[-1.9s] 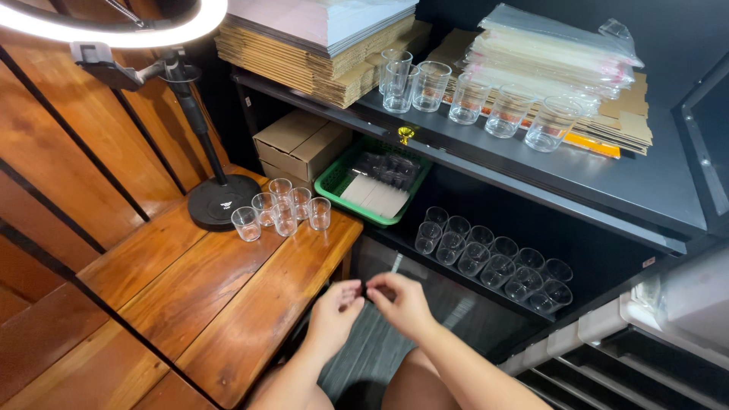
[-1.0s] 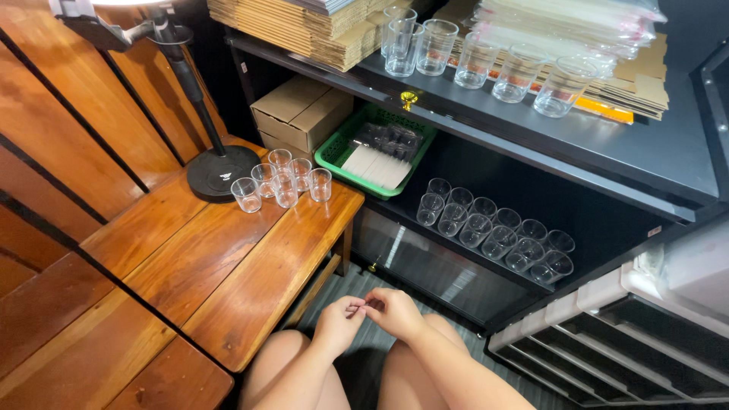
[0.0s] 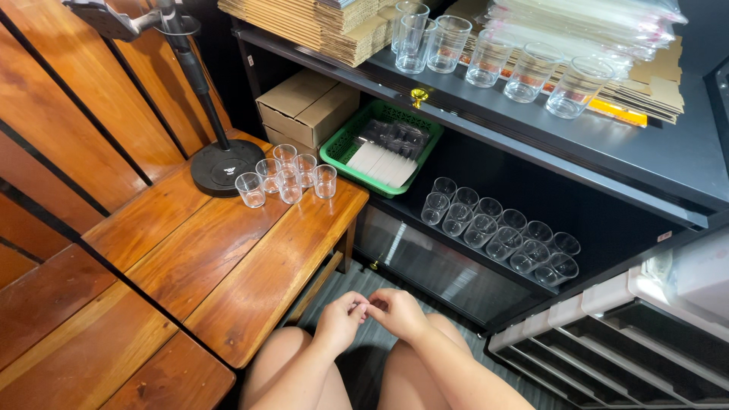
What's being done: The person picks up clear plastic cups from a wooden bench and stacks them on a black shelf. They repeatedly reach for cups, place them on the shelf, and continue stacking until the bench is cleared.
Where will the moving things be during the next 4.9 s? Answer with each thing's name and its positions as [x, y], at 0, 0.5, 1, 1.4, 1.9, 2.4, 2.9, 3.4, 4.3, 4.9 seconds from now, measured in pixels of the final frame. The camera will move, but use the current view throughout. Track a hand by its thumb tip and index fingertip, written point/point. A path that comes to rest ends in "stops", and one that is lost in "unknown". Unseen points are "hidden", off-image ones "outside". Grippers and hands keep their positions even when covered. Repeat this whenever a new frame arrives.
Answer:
tall clear plastic cup: [289, 186] [289, 186] [289, 186] [289, 186] [289, 186] [289, 186] [285, 185] [302, 191] [449, 70] [471, 55]
left hand: [365, 306]/[368, 308] [363, 305]/[365, 309] [363, 307]/[366, 311] [364, 307]/[366, 309] [332, 256]/[338, 256] [292, 203]/[283, 193] [293, 199]/[273, 184] [308, 211]/[287, 187] [438, 102]/[430, 62] [447, 80]/[439, 47]
right hand: [363, 307]/[368, 309] [363, 307]/[369, 310] [363, 308]/[369, 310] [362, 307]/[367, 309] [332, 255]/[338, 253] [295, 210]/[308, 189] [291, 207]/[299, 179] [310, 214]/[320, 181] [450, 93]/[474, 66] [456, 74]/[478, 54]

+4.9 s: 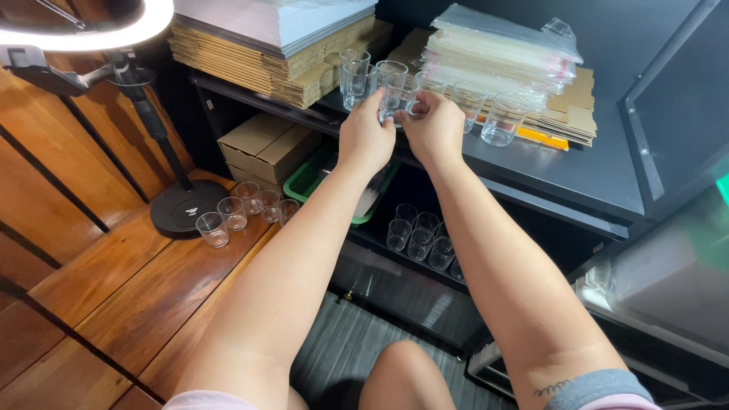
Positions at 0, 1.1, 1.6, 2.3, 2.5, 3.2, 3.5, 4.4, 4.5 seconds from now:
left hand: [389, 121]/[380, 92] [370, 204]/[363, 171] [336, 324]/[337, 312] [336, 336]/[339, 333] [338, 340]/[339, 338] [336, 339]/[334, 344] [338, 339]/[333, 346] [326, 323]/[329, 329] [316, 304]/[320, 310]
right hand: [399, 114]/[418, 96] [376, 202]/[373, 194] [337, 323]/[332, 319] [335, 340]/[342, 342] [335, 341]/[344, 346] [334, 343]/[343, 349] [334, 343]/[345, 349] [329, 326]/[337, 334] [320, 308]/[324, 312]

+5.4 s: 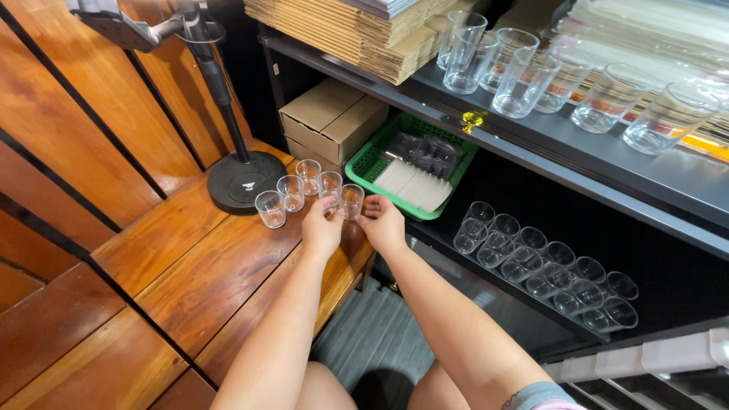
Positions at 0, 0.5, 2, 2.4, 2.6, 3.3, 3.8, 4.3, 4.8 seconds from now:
clear plastic cup: [352, 202] [353, 208] [583, 102] stops
left hand: [343, 210]/[333, 198] [349, 215]/[339, 203] [574, 138]/[555, 102] [574, 142]/[558, 109] [576, 145]/[562, 114] [564, 193]/[558, 157] [418, 334]/[412, 307] [401, 350]/[402, 352] [396, 353]/[401, 350]
right hand: [355, 218]/[368, 200] [350, 222]/[365, 204] [576, 121]/[616, 104] [572, 122]/[610, 104] [577, 125]/[616, 105] [591, 172]/[624, 159] [426, 315]/[427, 311] [402, 347]/[405, 348] [395, 353]/[409, 366]

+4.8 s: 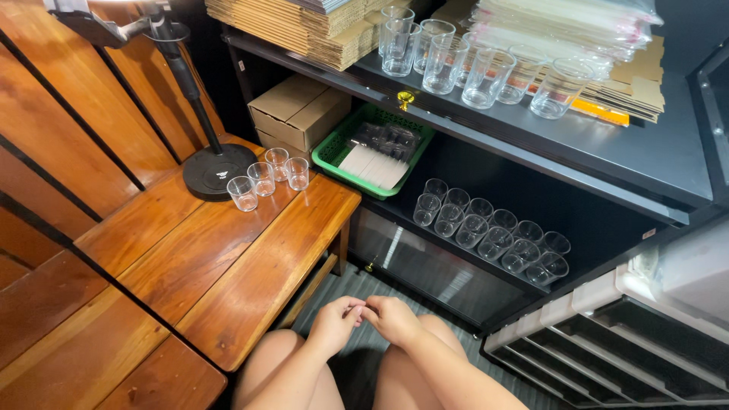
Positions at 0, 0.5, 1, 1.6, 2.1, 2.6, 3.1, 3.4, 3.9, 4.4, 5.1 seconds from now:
short clear plastic cup: [243, 194] [243, 194] [243, 194] [243, 194] [243, 194] [243, 194] [240, 192] [241, 194] [260, 203] [362, 200] [595, 123]
left hand: [360, 309]/[365, 307] [358, 310]/[361, 315] [360, 309]/[361, 315] [357, 308]/[358, 312] [323, 271]/[326, 277] [254, 219]/[257, 223] [240, 206]/[226, 192] [247, 204]/[237, 192] [263, 217]/[247, 205] [357, 219]/[346, 199] [579, 152]/[569, 125]
right hand: [358, 309]/[372, 319] [357, 312]/[369, 321] [356, 310]/[366, 319] [355, 310]/[366, 318] [322, 273]/[329, 277] [261, 228]/[262, 224] [241, 213]/[257, 190] [244, 212]/[259, 191] [264, 222]/[276, 201] [363, 223]/[382, 200] [579, 146]/[619, 127]

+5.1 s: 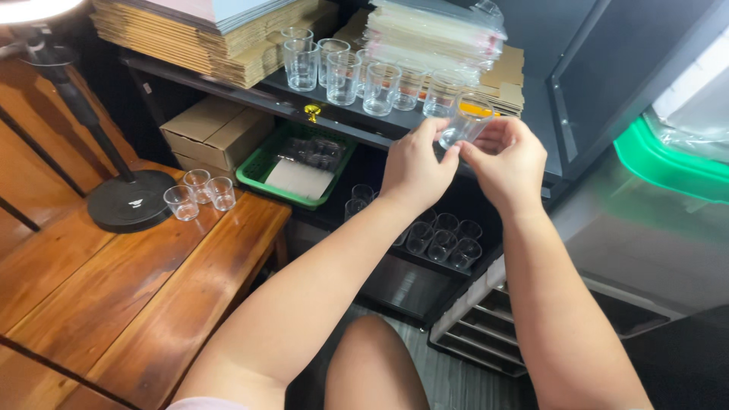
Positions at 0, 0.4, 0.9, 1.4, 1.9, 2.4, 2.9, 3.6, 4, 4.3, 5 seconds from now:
short clear plastic cup: [465, 123] [480, 106] [485, 107] stops
left hand: [457, 149]/[446, 127] [474, 128]/[464, 111] [476, 128]/[468, 107] [465, 149]/[457, 121] [367, 259]/[367, 234] [294, 311]/[303, 317] [303, 320]/[306, 321] [301, 323]/[304, 321] [299, 322]/[304, 322] stops
right hand: [456, 143]/[484, 125] [479, 128]/[498, 111] [482, 126]/[501, 111] [493, 118]/[520, 98] [364, 232]/[364, 219] [298, 313]/[296, 311] [304, 320]/[307, 324] [303, 322]/[306, 322] [302, 323]/[306, 323] [301, 323]/[305, 323] [301, 317]/[306, 320]

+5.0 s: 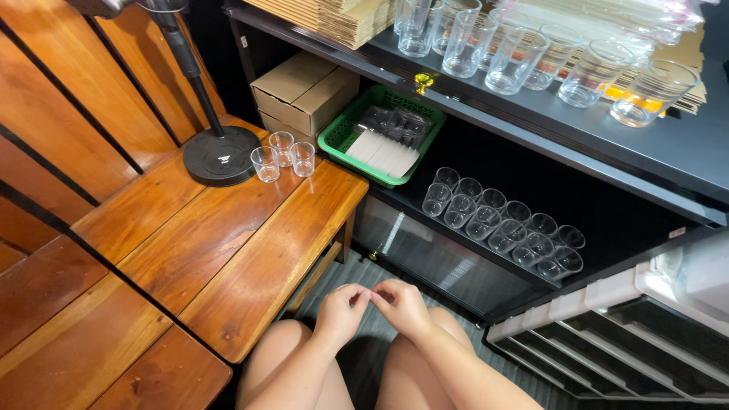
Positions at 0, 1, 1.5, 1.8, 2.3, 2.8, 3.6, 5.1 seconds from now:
clear plastic cup: [303, 158] [304, 158] [310, 164] [333, 174] [459, 161] [561, 87] [553, 75] [559, 78]
left hand: [366, 294]/[369, 296] [308, 176]/[295, 165] [312, 180]/[296, 159] [335, 197]/[318, 168] [453, 202]/[442, 151] [558, 133]/[548, 78] [561, 119]/[550, 78] [379, 299]/[383, 288]
right hand: [369, 294]/[373, 298] [311, 176]/[321, 158] [309, 172]/[320, 157] [332, 183]/[346, 167] [456, 181]/[485, 151] [563, 107]/[598, 80] [564, 93]/[597, 70] [391, 289]/[389, 287]

